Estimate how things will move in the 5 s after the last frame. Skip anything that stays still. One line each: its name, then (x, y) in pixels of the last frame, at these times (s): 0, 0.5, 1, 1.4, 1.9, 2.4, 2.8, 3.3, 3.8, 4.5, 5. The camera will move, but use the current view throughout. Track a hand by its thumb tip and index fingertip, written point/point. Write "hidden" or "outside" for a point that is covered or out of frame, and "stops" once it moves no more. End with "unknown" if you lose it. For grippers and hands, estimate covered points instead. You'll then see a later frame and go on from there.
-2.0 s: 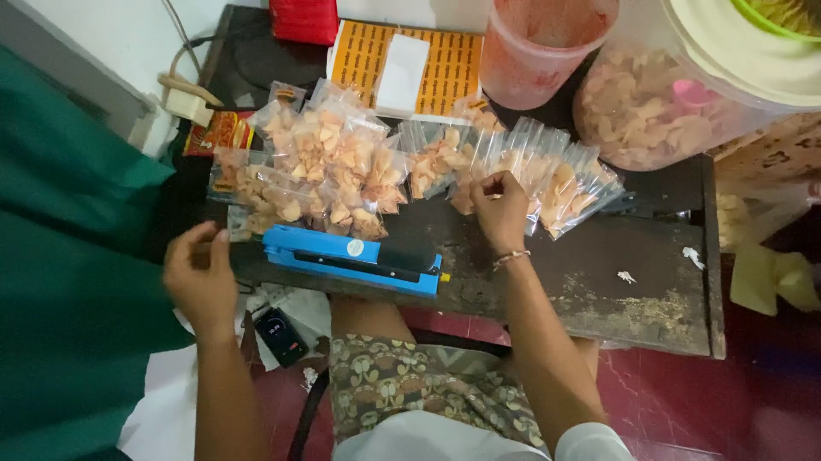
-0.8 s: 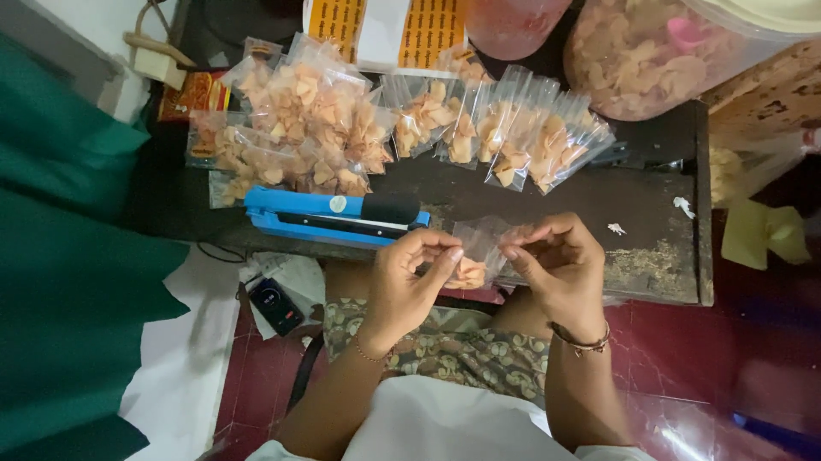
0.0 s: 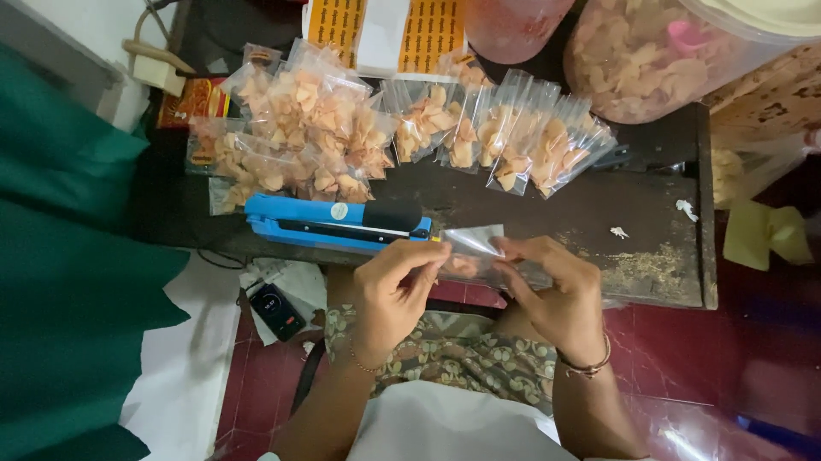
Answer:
small clear bag of chips: (468, 252) (463, 248) (458, 293) (435, 284) (374, 277) (344, 259) (337, 261) stops
left hand: (441, 254)/(448, 252) (440, 261)/(451, 259) (437, 282)/(435, 253) (444, 287)/(437, 285) (376, 263)/(373, 265) (347, 241)/(345, 246) (340, 240)/(340, 244) (339, 243)/(337, 250) (338, 239)/(337, 253) (337, 260)/(336, 263) (329, 253)/(333, 258)
right hand: (493, 265)/(497, 247) (502, 263)/(498, 262) (490, 276)/(498, 255) (462, 261)/(474, 247) (429, 252)/(433, 232) (411, 246)/(406, 205) (416, 251)/(411, 212) (416, 259)/(418, 220) (413, 264)/(419, 225) stops

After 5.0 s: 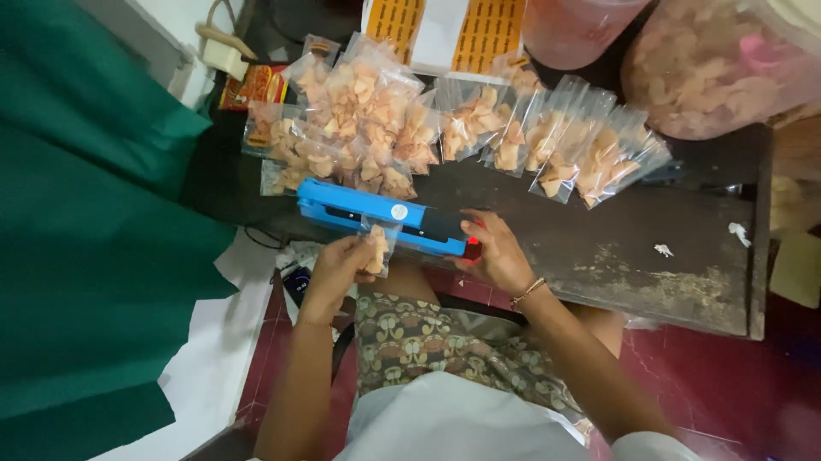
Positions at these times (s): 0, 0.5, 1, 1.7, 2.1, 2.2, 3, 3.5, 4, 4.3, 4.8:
small clear bag of chips: (377, 248) (379, 248) (389, 255) (453, 303) (290, 216) (280, 142) hidden hidden hidden hidden hidden
small clear bag of chips: (508, 146) (508, 146) (508, 146) (508, 146) (508, 146) (508, 146) (508, 146) (496, 158) (521, 185) (512, 253) (498, 279)
left hand: (373, 239)/(374, 245) (373, 234)/(371, 238) (384, 254)/(378, 241) (455, 314)/(455, 298) (318, 226)/(320, 219) (271, 154)/(268, 140) (279, 233)/(289, 260) (367, 259)/(373, 270) (477, 308)/(473, 282) (503, 271)/(482, 229) (482, 259)/(487, 253)
right hand: (450, 256)/(460, 223) (459, 262)/(462, 219) (532, 249)/(544, 209) (478, 300)/(477, 275) (554, 277)/(550, 263) (555, 279)/(550, 270) (507, 138)/(544, 116) (507, 134)/(518, 136) (526, 172)/(538, 170) (503, 262)/(514, 245) (510, 277)/(521, 267)

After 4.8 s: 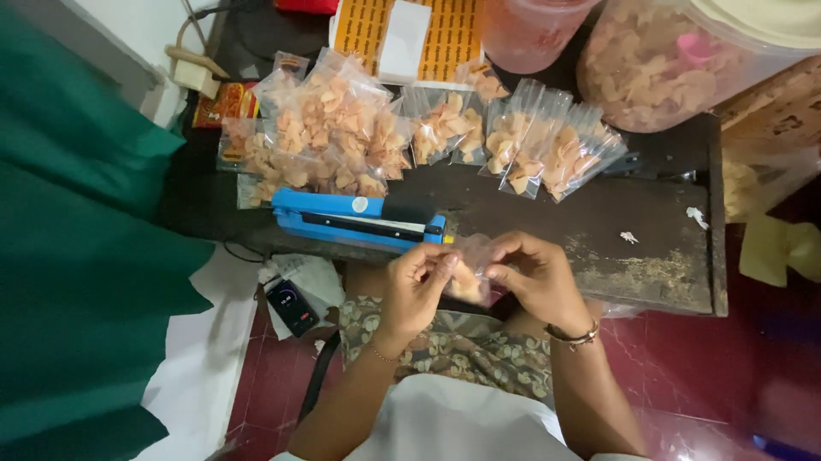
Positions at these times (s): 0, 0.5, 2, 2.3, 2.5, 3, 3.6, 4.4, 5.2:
small clear bag of chips: (470, 271) (452, 269) (460, 263) (454, 252) (454, 258) (459, 249) (451, 276) (387, 276) (360, 251)
left hand: (455, 255)/(459, 249) (432, 247)/(439, 246) (438, 254)/(442, 249) (437, 252)/(435, 236) (441, 251)/(431, 243) (431, 249)/(443, 250) (435, 253)/(414, 254) (397, 275)/(392, 268) (366, 234)/(361, 234)
right hand: (483, 270)/(493, 260) (479, 255)/(490, 254) (484, 253)/(496, 250) (480, 264)/(486, 241) (480, 262)/(481, 232) (482, 258)/(482, 249) (488, 258)/(491, 243) (415, 259)/(427, 252) (429, 231)/(417, 204)

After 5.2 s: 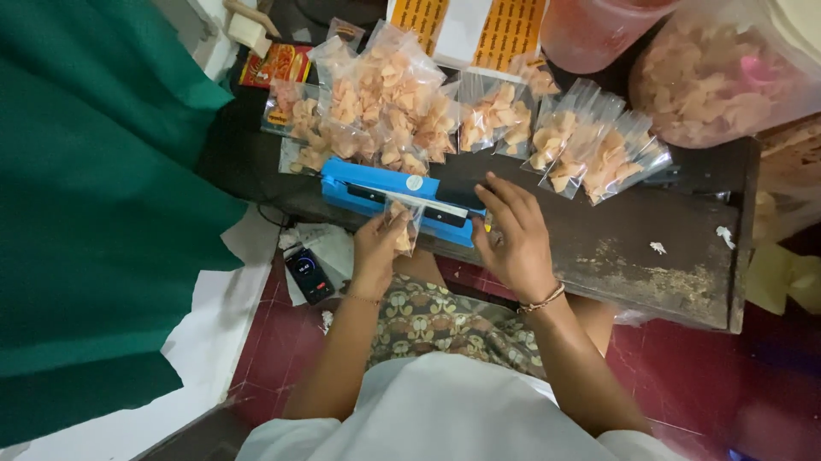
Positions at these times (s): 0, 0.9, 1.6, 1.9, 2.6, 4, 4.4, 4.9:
left hand: (407, 211)/(397, 211) (407, 209)/(401, 215) (399, 215)/(386, 223) (378, 199)/(356, 187) (521, 93)/(521, 72) (505, 101)/(504, 97) (504, 103)/(506, 98) (509, 96)/(506, 90)
right hand: (480, 215)/(476, 187) (485, 235)/(478, 204) (475, 237)/(475, 210) (472, 238)/(475, 211) (474, 236)/(478, 211) stops

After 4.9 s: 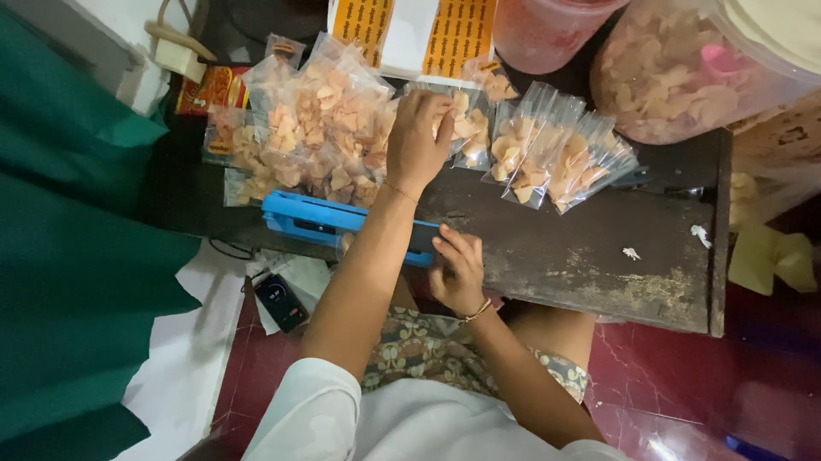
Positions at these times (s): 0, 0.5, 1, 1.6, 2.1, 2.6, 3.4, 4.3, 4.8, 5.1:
small clear bag of chips: (346, 241) (346, 241) (346, 241) (357, 257) stops
left hand: (454, 111)/(450, 106) (376, 85)/(367, 50) (326, 282)/(343, 272) (351, 256)/(351, 253) (349, 245)/(347, 245) (349, 239)/(346, 240) (346, 239)/(348, 243) (342, 239)/(347, 239) stops
right hand: (439, 257)/(432, 239) (447, 250)/(430, 239) (448, 251)/(431, 237) (532, 253)/(513, 222) (551, 258)/(544, 247) (554, 253)/(547, 249) stops

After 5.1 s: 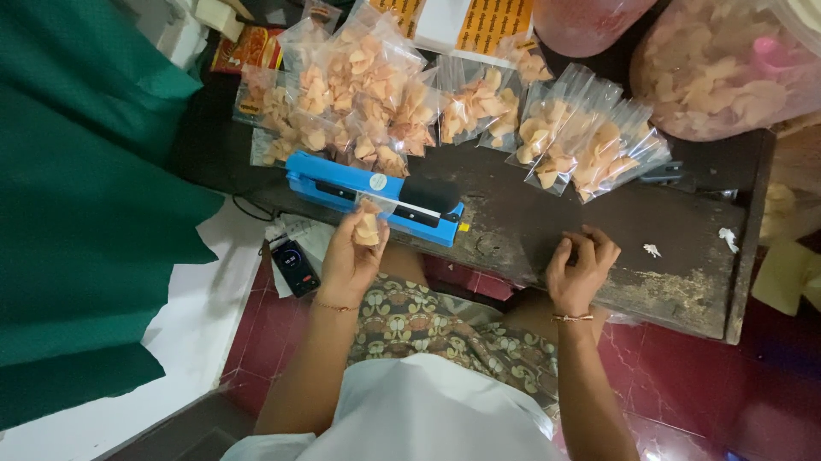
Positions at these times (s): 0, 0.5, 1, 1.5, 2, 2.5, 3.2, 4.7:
small clear bag of chips: (369, 223) (369, 222) (370, 223) (369, 223) (369, 224) (369, 223) (369, 222) (394, 241)
left hand: (359, 207)/(365, 206) (359, 210)/(365, 209) (370, 211)/(367, 206) (372, 211)/(366, 205) (373, 211)/(364, 202) (375, 209)/(363, 202) (375, 210)/(362, 204) (399, 242)/(383, 222)

